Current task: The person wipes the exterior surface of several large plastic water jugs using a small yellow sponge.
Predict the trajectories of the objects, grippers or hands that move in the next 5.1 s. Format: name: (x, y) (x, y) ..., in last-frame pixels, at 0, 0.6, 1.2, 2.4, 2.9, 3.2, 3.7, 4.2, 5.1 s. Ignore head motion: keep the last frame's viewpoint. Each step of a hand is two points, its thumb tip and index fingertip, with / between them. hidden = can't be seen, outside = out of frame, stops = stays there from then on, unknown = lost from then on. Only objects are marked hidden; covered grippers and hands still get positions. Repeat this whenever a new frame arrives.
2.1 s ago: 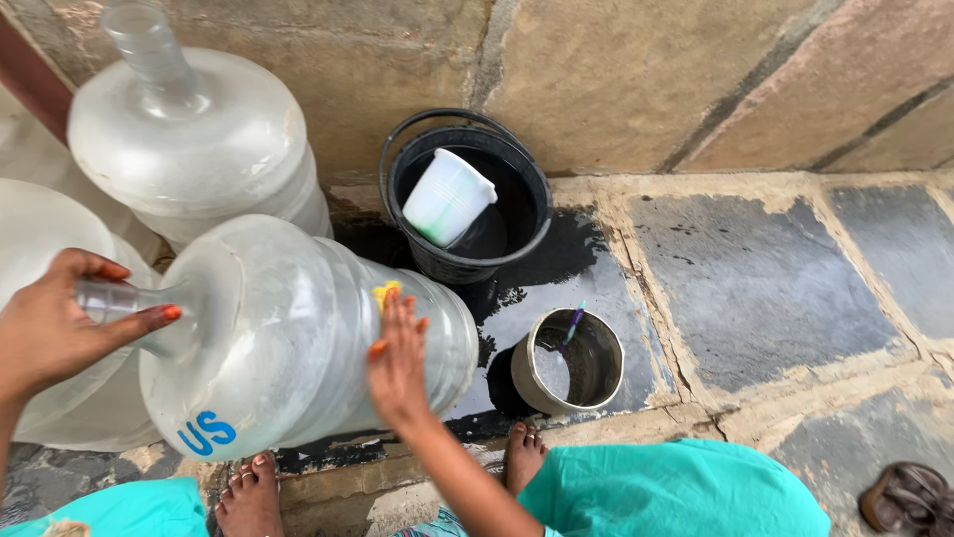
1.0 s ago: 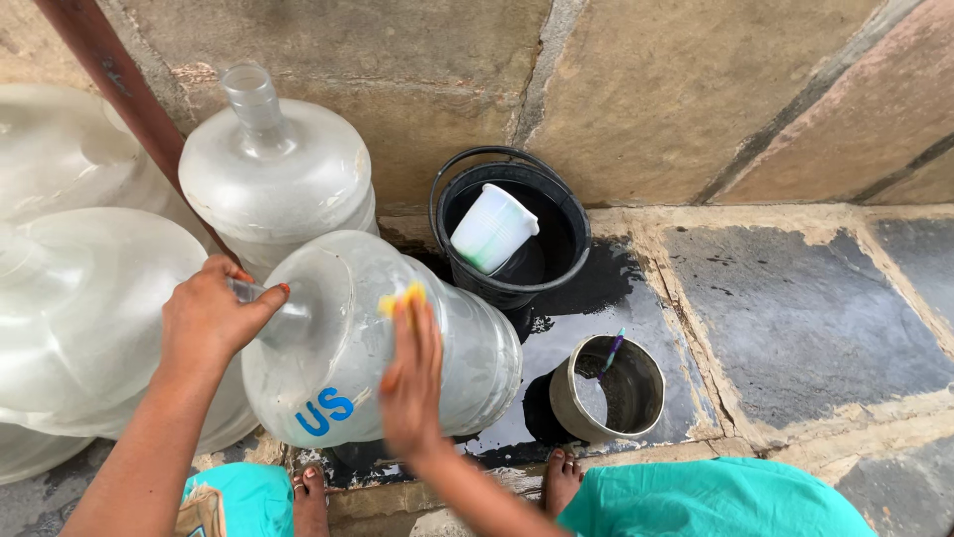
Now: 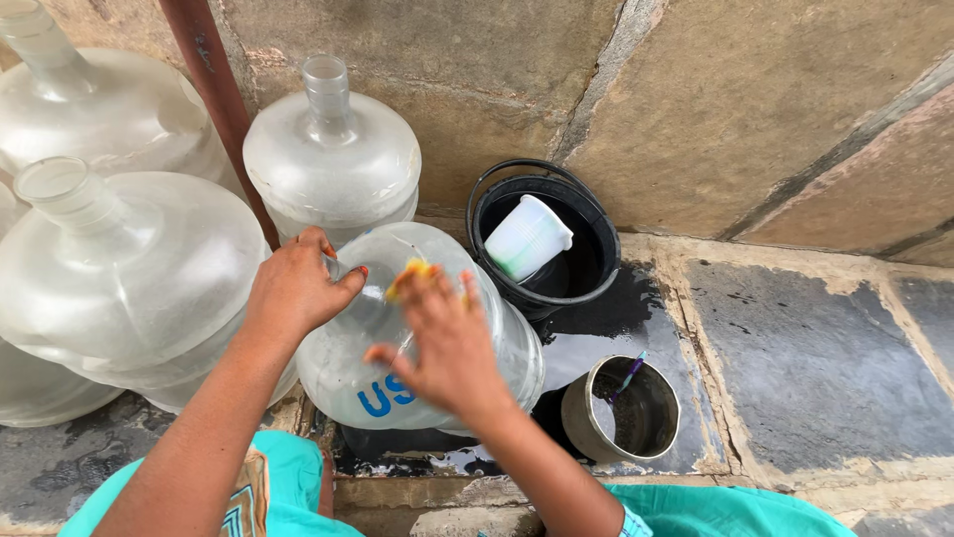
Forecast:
clear plastic water jug with blue US lettering: (414, 331) (416, 323) (412, 315) (418, 314) (416, 320) (417, 318) (420, 322) (405, 323) (405, 313)
small yellow sponge: (408, 277) (488, 315) (498, 316) (468, 348) (549, 353) (498, 333) (511, 333) (522, 333) (473, 353)
left hand: (363, 276)/(326, 259) (351, 272)/(315, 256) (328, 274)/(287, 261) (337, 272)/(295, 255) (338, 280)/(296, 258) (332, 279)/(292, 258) (332, 276)/(296, 269) (314, 264)/(271, 254) (318, 251)/(292, 239)
right hand: (363, 363)/(402, 287) (469, 375)/(492, 323) (494, 347)/(503, 311) (436, 406)/(470, 353) (552, 360)/(556, 345) (492, 377)/(501, 335) (574, 383)/(527, 377) (532, 352)/(527, 331) (468, 403)/(483, 354)

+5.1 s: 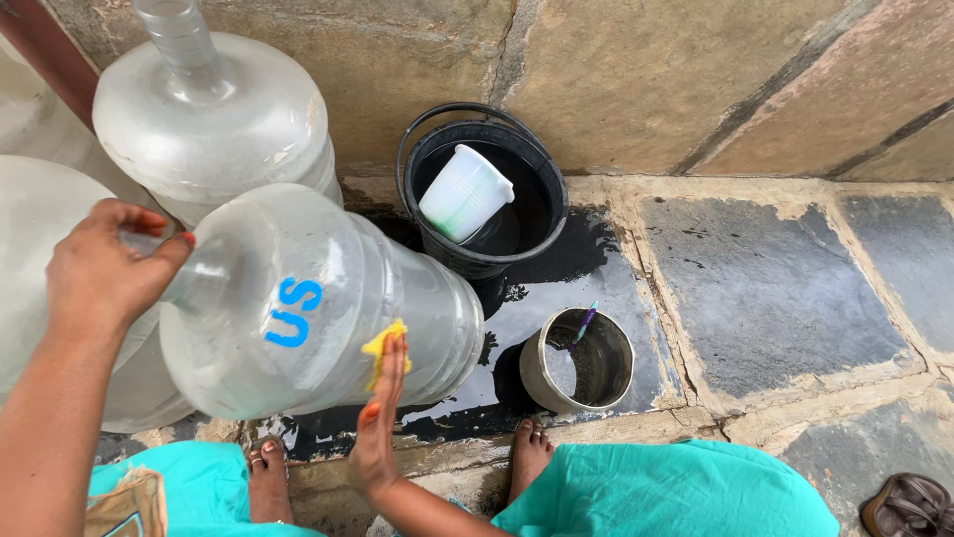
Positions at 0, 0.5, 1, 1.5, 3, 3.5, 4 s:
small yellow sponge: (385, 346) (383, 251) (371, 246) (324, 315) (454, 333) (450, 341) (428, 309)
left hand: (187, 246)/(152, 233) (198, 250)/(170, 248) (201, 257)/(178, 251) (203, 265)/(177, 258) (185, 250)/(158, 256) (178, 254)/(153, 253) (166, 259)/(142, 266)
right hand: (380, 405)/(399, 344) (412, 282)/(390, 249) (412, 275)/(383, 230) (323, 384)/(331, 311) (427, 358)/(458, 328) (427, 363)/(456, 341) (414, 353)/(432, 314)

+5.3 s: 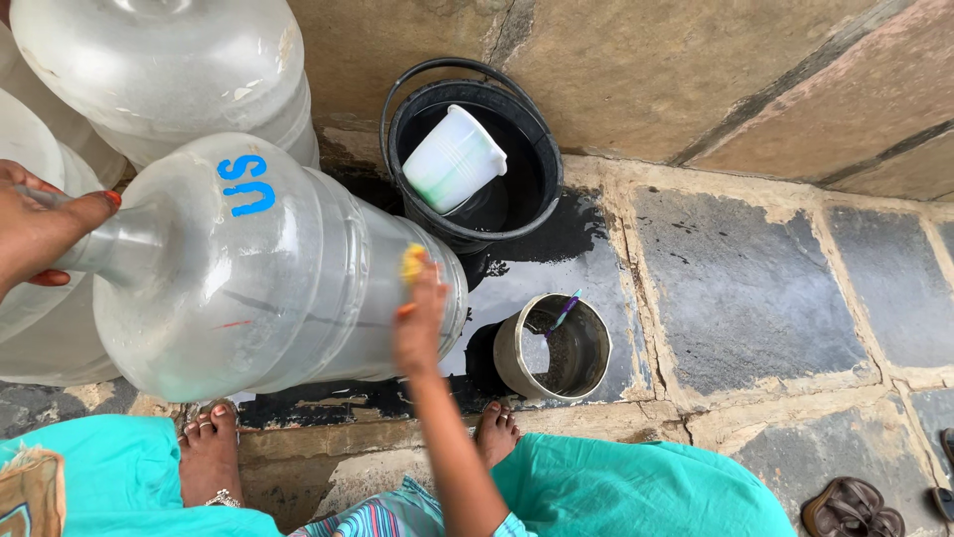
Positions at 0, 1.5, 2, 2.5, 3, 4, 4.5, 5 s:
clear plastic water jug with blue US lettering: (274, 272) (373, 321) (363, 306) (372, 288) (386, 273) (409, 285) (388, 278) (379, 289)
small yellow sponge: (413, 263) (527, 298) (497, 346) (544, 347) (573, 258) (494, 336) (496, 289) (498, 242)
round steel pot: (553, 348) (553, 348) (553, 348) (560, 333) (580, 264) (576, 288) stops
left hand: (108, 202)/(49, 205) (305, 235)/(286, 223) (471, 277)/(454, 241) (468, 272)/(455, 238) (470, 284)/(463, 244) (463, 276)/(458, 241) stops
right hand: (403, 302)/(423, 262) (492, 297)/(536, 297) (459, 373)/(502, 340) (531, 361)/(554, 344) (554, 260)/(572, 259) (533, 334)/(478, 330) (528, 319)/(490, 311) (519, 237)/(499, 236)

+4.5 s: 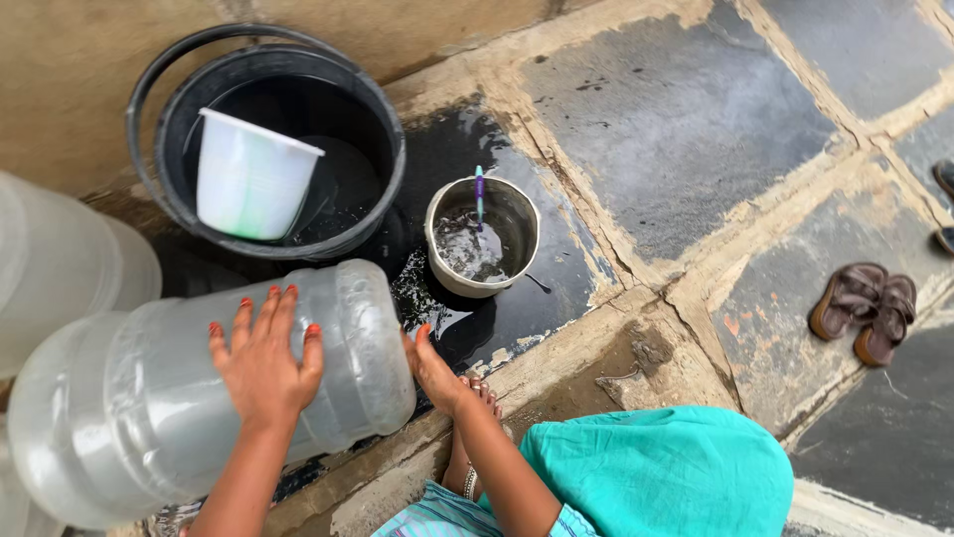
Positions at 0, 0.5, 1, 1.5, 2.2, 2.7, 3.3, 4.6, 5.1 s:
clear plastic water jug with blue US lettering: (209, 391) (210, 404) (204, 415) (221, 430) (220, 458) (212, 459) (217, 463) (217, 428) (217, 423)
small yellow sponge: (380, 310) (354, 259) (346, 367) (283, 393) (95, 477) (132, 441) (399, 348) (257, 383) (181, 328)
left hand: (312, 331)/(289, 290) (315, 330)/(292, 290) (303, 325)/(291, 289) (241, 326)/(239, 326) (12, 460)/(31, 431) outside/(36, 430) (58, 511)/outside (90, 433)/(21, 419) (87, 430)/(25, 410)
right hand: (426, 329)/(396, 326) (368, 248)/(359, 247) (367, 397)/(355, 345) (273, 448)/(285, 379) outside/(79, 481) (127, 501)/(144, 433) (350, 380)/(409, 335) (203, 432)/(237, 371) (148, 358)/(190, 318)

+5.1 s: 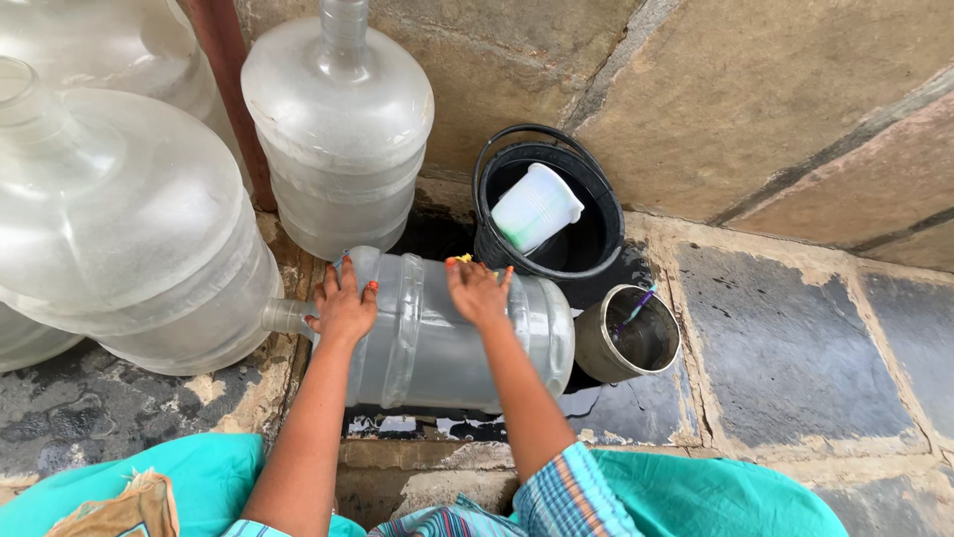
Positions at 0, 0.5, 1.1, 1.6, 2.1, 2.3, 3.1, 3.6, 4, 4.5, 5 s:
clear plastic water jug with blue US lettering: (435, 333) (443, 336) (439, 356) (443, 351) (439, 351) (444, 352) (439, 356) (444, 351) (443, 352) (444, 348) (454, 343)
small yellow sponge: (462, 260) (428, 341) (415, 332) (403, 324) (473, 330) (386, 358) (575, 308) (406, 357) (487, 346) (417, 268) (404, 312)
left hand: (371, 288)/(344, 257) (371, 290)/(348, 259) (341, 314)/(310, 315) (368, 300)/(322, 290) (368, 293)/(324, 286) (368, 295)/(325, 286) (374, 312)/(348, 277) (375, 297)/(351, 268) (378, 295)/(354, 266) (356, 295)/(352, 272) (341, 279)/(349, 274)
right hand: (447, 265)/(459, 258) (404, 381)/(414, 336) (562, 330)/(588, 336) (374, 360)/(393, 321) (428, 372)/(470, 332) (350, 415)/(376, 356) (547, 311)/(582, 311) (380, 419)/(400, 365) (444, 389)/(473, 342) (421, 250)/(421, 269) (389, 352)/(391, 311)

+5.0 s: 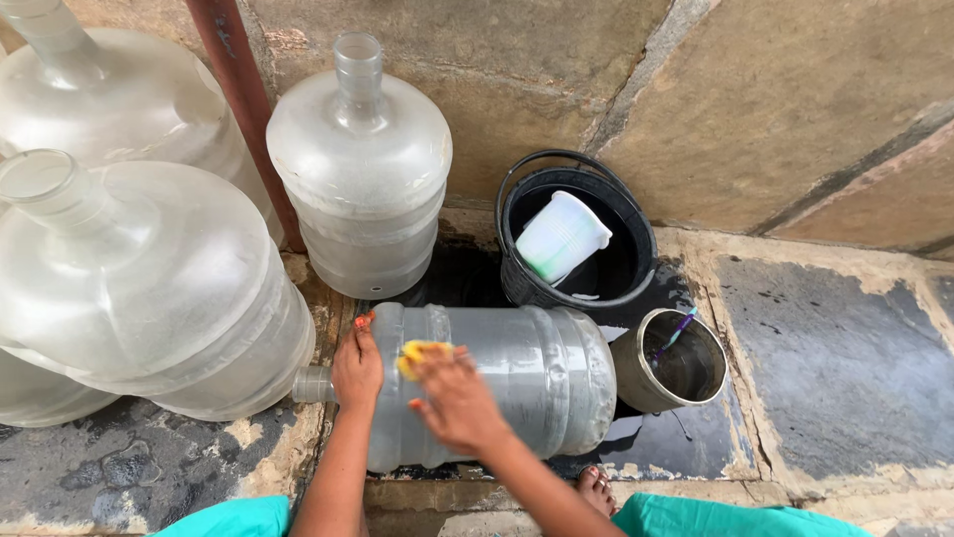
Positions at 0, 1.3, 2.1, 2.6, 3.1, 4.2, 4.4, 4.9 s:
clear plastic water jug with blue US lettering: (477, 383) (454, 407) (456, 389) (468, 398) (451, 393) (440, 388) (441, 390) (446, 399)
small yellow sponge: (422, 357) hidden (529, 306) (551, 361) hidden (387, 400) (492, 372) hidden
left hand: (361, 324)/(370, 317) (382, 371)/(359, 335) (382, 327)/(374, 309) (388, 325)/(375, 315) (382, 352)/(342, 326) (363, 337)/(340, 320) (367, 340)/(338, 324) (339, 391)/(302, 396)
right hand: (409, 400)/(409, 356) (562, 356)/(590, 379) (497, 311)/(530, 304) (519, 396)/(554, 363) (544, 330)/(575, 344) (358, 466)/(377, 403) (471, 419)/(487, 376) (560, 387)/(579, 383)

